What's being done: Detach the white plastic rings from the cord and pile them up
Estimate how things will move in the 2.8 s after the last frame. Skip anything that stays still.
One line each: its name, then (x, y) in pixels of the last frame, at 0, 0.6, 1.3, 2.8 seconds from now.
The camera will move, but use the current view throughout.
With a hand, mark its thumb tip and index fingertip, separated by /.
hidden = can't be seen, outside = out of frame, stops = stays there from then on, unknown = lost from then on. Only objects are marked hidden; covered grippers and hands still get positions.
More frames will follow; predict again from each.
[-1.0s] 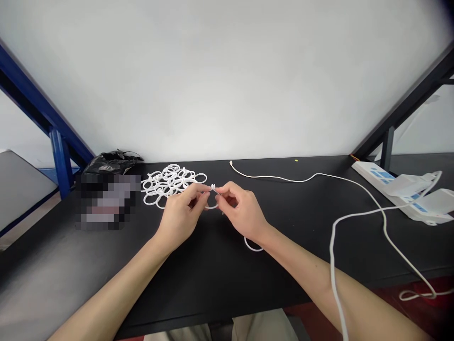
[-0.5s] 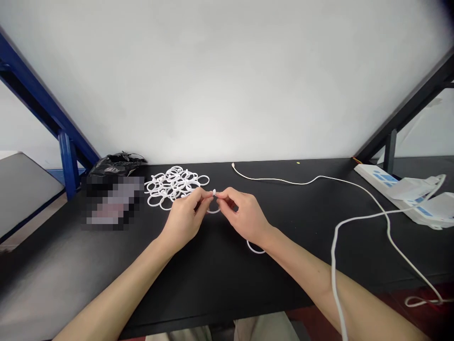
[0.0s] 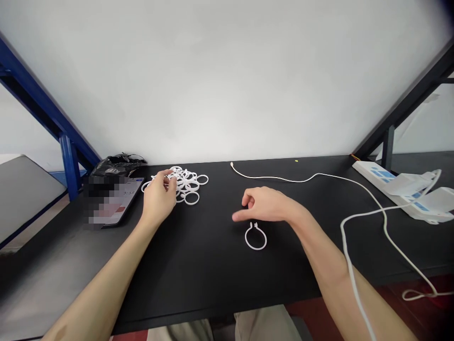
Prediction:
white plastic ring: (255, 238) (224, 223) (206, 196) (213, 199)
left hand: (176, 178)/(173, 173) (206, 195)/(208, 195) (203, 194)/(209, 185) (208, 199)/(211, 190)
right hand: (235, 218)/(247, 209) (225, 213)/(229, 213) (211, 201)/(220, 211) (217, 196)/(212, 195)

